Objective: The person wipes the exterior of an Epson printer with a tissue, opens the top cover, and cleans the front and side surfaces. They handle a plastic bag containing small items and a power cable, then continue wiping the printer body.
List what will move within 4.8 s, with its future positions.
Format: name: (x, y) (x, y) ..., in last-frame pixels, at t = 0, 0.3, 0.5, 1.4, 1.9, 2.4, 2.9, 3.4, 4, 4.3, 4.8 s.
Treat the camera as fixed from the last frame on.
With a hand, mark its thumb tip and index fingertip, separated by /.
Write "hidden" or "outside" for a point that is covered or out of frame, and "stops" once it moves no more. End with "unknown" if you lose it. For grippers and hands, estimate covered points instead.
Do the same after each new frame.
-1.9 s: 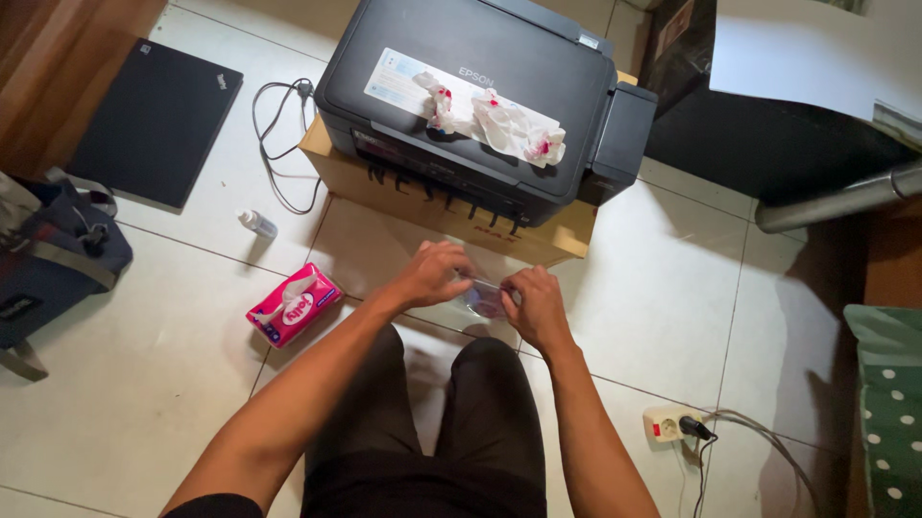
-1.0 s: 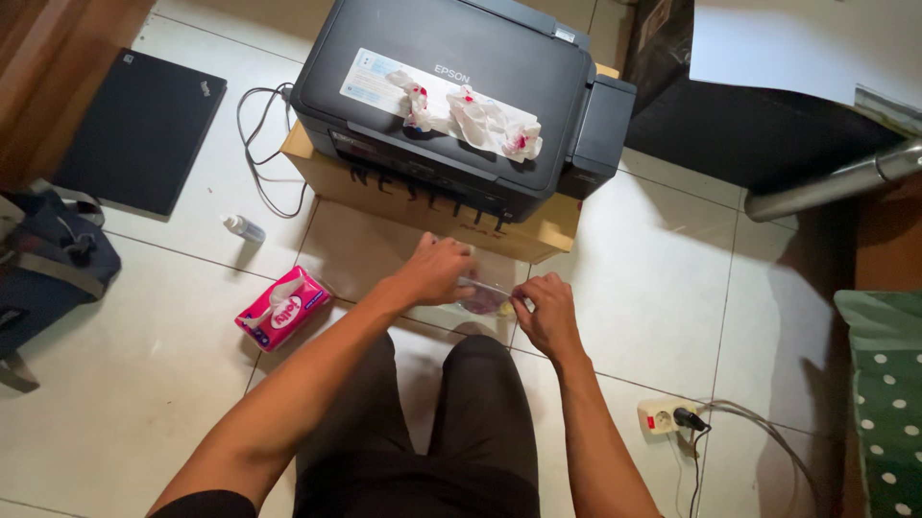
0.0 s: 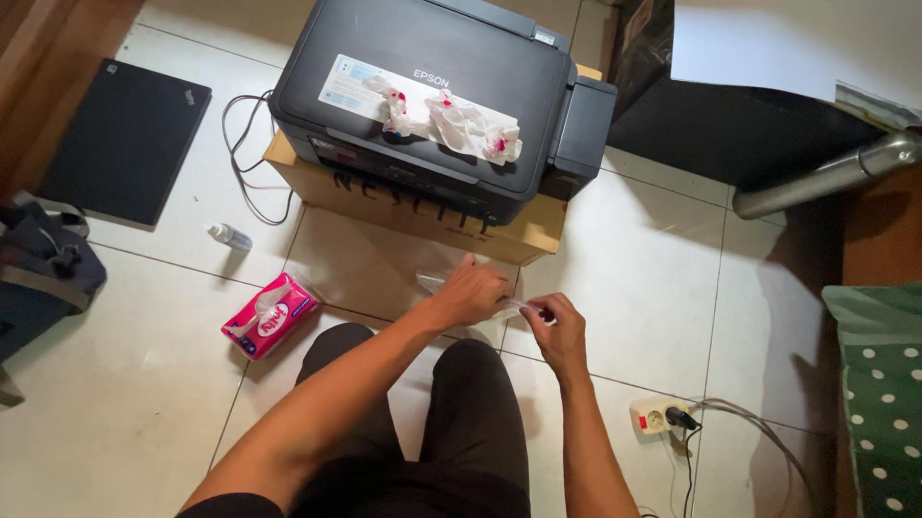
clear plastic bag of ink bottles: (509, 308) (512, 308) (515, 307) (511, 308) (511, 309) (507, 307) (500, 304) (481, 310) (465, 311) (467, 308) (490, 312)
left hand: (510, 303)/(502, 298) (507, 301)/(502, 302) (510, 312)/(504, 301) (515, 307)/(512, 306) (508, 304)/(502, 299) (502, 302)/(500, 297) (495, 299)/(493, 291) (474, 303)/(469, 303) (449, 297)/(450, 295) (451, 293)/(457, 285) (479, 294)/(479, 289)
right hand: (524, 309)/(532, 305) (527, 311)/(533, 310) (529, 311)/(534, 310) (525, 310)/(530, 308) (524, 309)/(527, 304) (519, 303)/(524, 300) (515, 298)/(518, 294) (490, 312)/(492, 307) (491, 314)/(494, 306) (495, 309)/(499, 306) (528, 312)/(532, 311)

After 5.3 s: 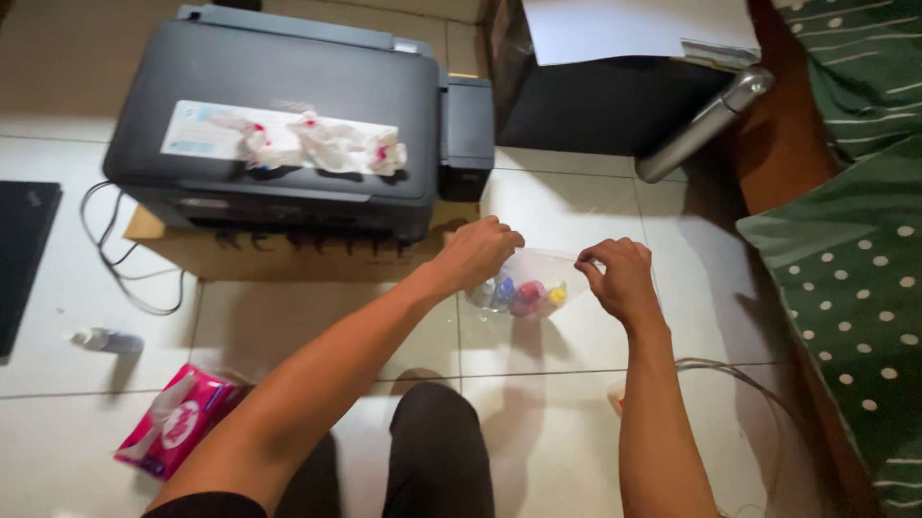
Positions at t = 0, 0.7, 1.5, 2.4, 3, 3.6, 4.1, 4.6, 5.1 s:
clear plastic bag of ink bottles: (524, 288) (552, 236) stops
clean white tissue: hidden hidden hidden (57, 403) (337, 254) (447, 64) (439, 29) (410, 16) (465, 222)
brown Neslite cardboard box: (300, 255) (300, 255) (300, 255) (300, 255) (300, 255) (300, 255) (300, 255) (300, 255) (318, 253)
left hand: (507, 251)/(516, 247) (540, 197)/(546, 194) (367, 331)/(358, 307) (107, 399)/(106, 395) (321, 285)/(315, 278) (424, 175)/(425, 154) (416, 91)/(419, 65) (154, 106)/(121, 105) (153, 200)/(138, 193)
right hand: (579, 265)/(583, 265) (601, 217)/(602, 212) (428, 273)/(433, 276) (266, 353)/(269, 347) (385, 273)/(381, 280) (464, 124)/(482, 104) (454, 119)/(458, 101) (450, 94)/(446, 73) (480, 250)/(485, 242)

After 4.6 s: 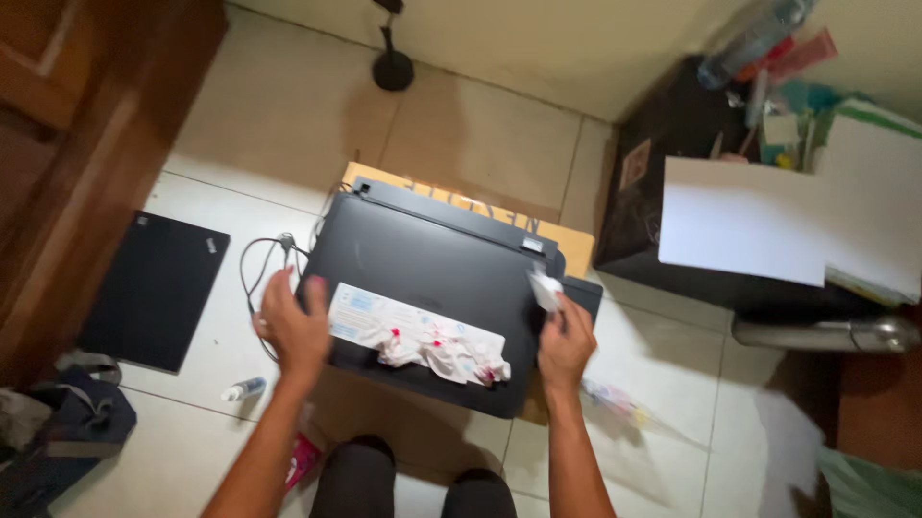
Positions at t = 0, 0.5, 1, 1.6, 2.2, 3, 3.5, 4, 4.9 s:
crumpled ink-stained tissues: (444, 355) (444, 355) (444, 355) (444, 355) (444, 355) (439, 355) (371, 377) (312, 513) outside
clean white tissue: (546, 291) (551, 397) (547, 398) (550, 359) (556, 348) (464, 333) (473, 347) outside outside
black Epson printer: (439, 298) (439, 298) (432, 302) (415, 327) (396, 351) stops
brown Neslite cardboard box: (468, 209) (400, 387) (402, 389) (393, 416) (384, 427) stops
left hand: (320, 285)/(295, 273) (293, 312)/(280, 292) (301, 325)/(294, 315) (296, 312)/(302, 287) (328, 322)/(312, 296) (457, 375)/(448, 348) (373, 379)/(365, 356) (329, 492)/(308, 457) outside
right hand: (560, 318)/(562, 298) (545, 410)/(551, 399) (538, 397)/(544, 388) (534, 381)/(546, 372) (546, 377)/(555, 369) (470, 367)/(473, 345) (486, 366)/(501, 337) (338, 494)/(353, 437) outside

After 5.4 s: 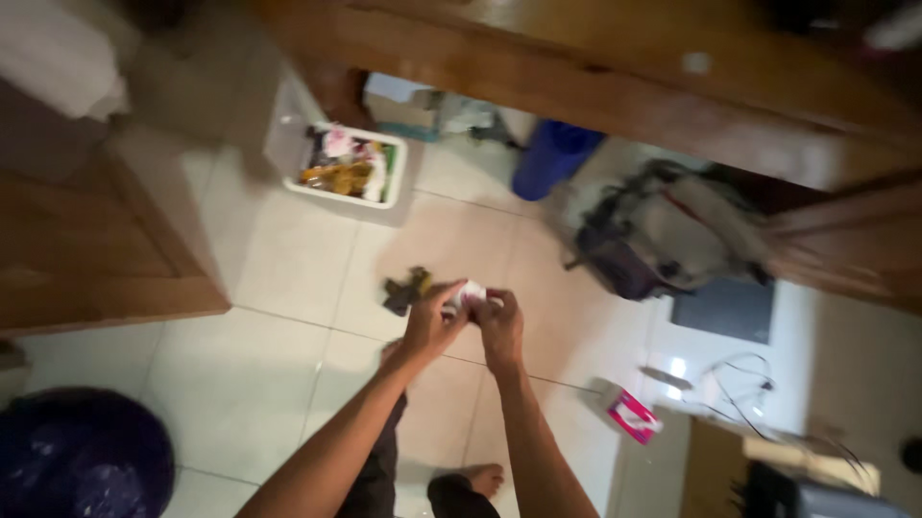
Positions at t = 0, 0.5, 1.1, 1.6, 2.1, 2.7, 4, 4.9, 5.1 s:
crumpled ink-stained tissues: (468, 298) (365, 150) (356, 153) (407, 201) hidden hidden hidden hidden hidden
black Epson printer: (814, 496) (814, 496) (814, 496) (814, 496) (814, 496) (814, 496) outside outside outside
left hand: (467, 307)/(464, 283) (375, 170)/(366, 155) (354, 193)/(353, 174) (533, 373)/(524, 371) outside outside outside outside outside
right hand: (475, 298)/(480, 291) (407, 215)/(412, 208) (464, 242)/(461, 236) (607, 423)/(588, 420) outside outside outside outside outside

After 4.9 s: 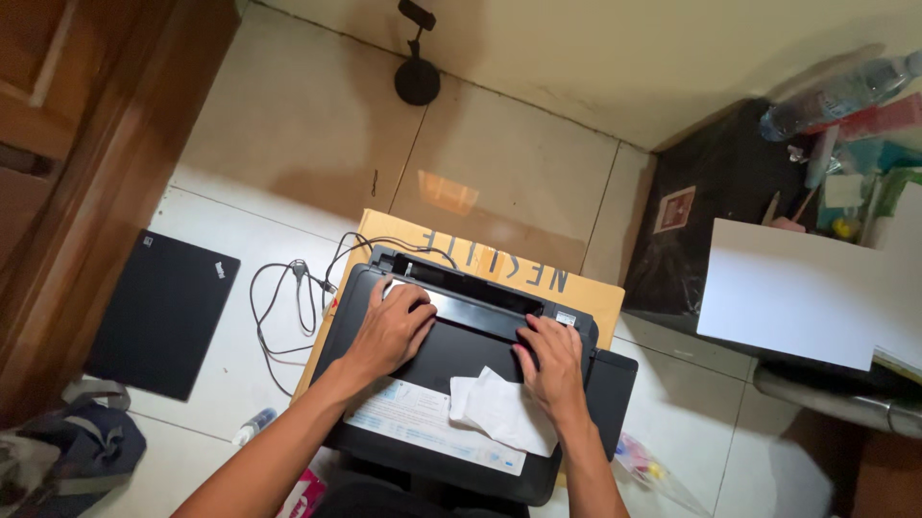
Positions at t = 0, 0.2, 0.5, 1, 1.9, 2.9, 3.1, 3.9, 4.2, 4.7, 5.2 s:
clean white tissue: (501, 410) (501, 410) (501, 410) (501, 410) (501, 410) (501, 410) (501, 410) (501, 410) (506, 402) (482, 438) (563, 466)
black Epson printer: (461, 377) (462, 378) (460, 385) (462, 383) (444, 389) (446, 377) (445, 380) (470, 369) stops
left hand: (430, 320)/(431, 312) (434, 315)/(430, 304) (440, 285)/(441, 264) (453, 279)/(454, 273) (463, 272)/(467, 258) (405, 257)/(414, 247) (407, 256)/(416, 244) (415, 243)/(408, 215) (457, 365)/(452, 318) (425, 448)/(422, 413) (359, 474)/(342, 444)
right hand: (519, 347)/(524, 331) (523, 329)/(528, 315) (503, 296)/(508, 279) (497, 292)/(502, 283) (516, 286)/(522, 275) (558, 314)/(553, 299) (557, 312)/(557, 300) (560, 315)/(580, 296) (485, 419)/(509, 398) (454, 474)/(460, 450) (556, 504)/(560, 493)

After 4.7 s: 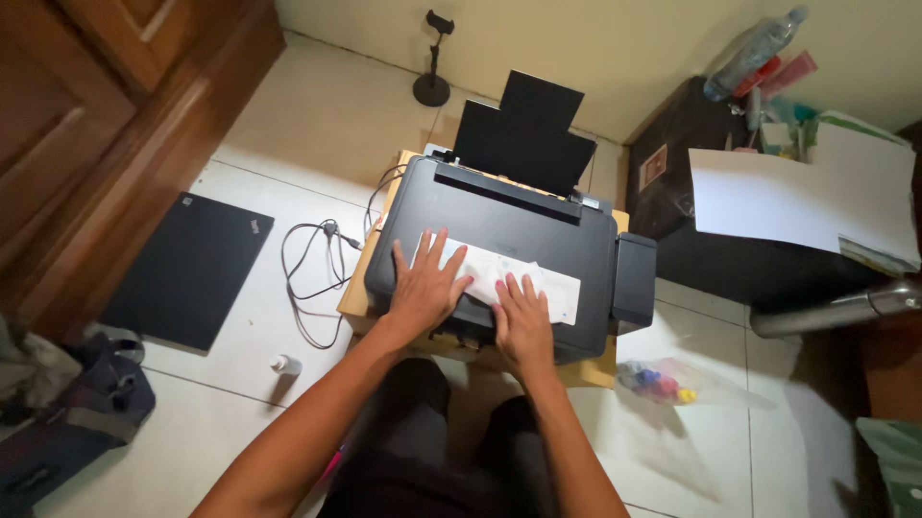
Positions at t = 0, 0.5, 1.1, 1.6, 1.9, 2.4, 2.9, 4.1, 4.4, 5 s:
clean white tissue: (516, 283) (589, 347) (472, 365) (469, 366) (467, 369) (473, 373) (471, 366) (462, 372) (459, 388) (451, 445)
left hand: (469, 279)/(463, 247) (406, 327)/(391, 290) (442, 373)/(437, 360) (440, 359)/(435, 349) (442, 344)/(450, 327) (439, 352)/(445, 340) (440, 337)/(448, 328) (434, 347)/(438, 329) (434, 357)/(436, 352) (425, 394)/(426, 392)
right hand: (496, 306)/(500, 282) (590, 363)/(592, 359) (474, 375)/(488, 347) (478, 362)/(488, 341) (480, 359)/(485, 340) (479, 367)/(494, 338) (481, 360)/(486, 343) (491, 347)/(488, 341) (487, 366)/(481, 360) (479, 409)/(471, 407)

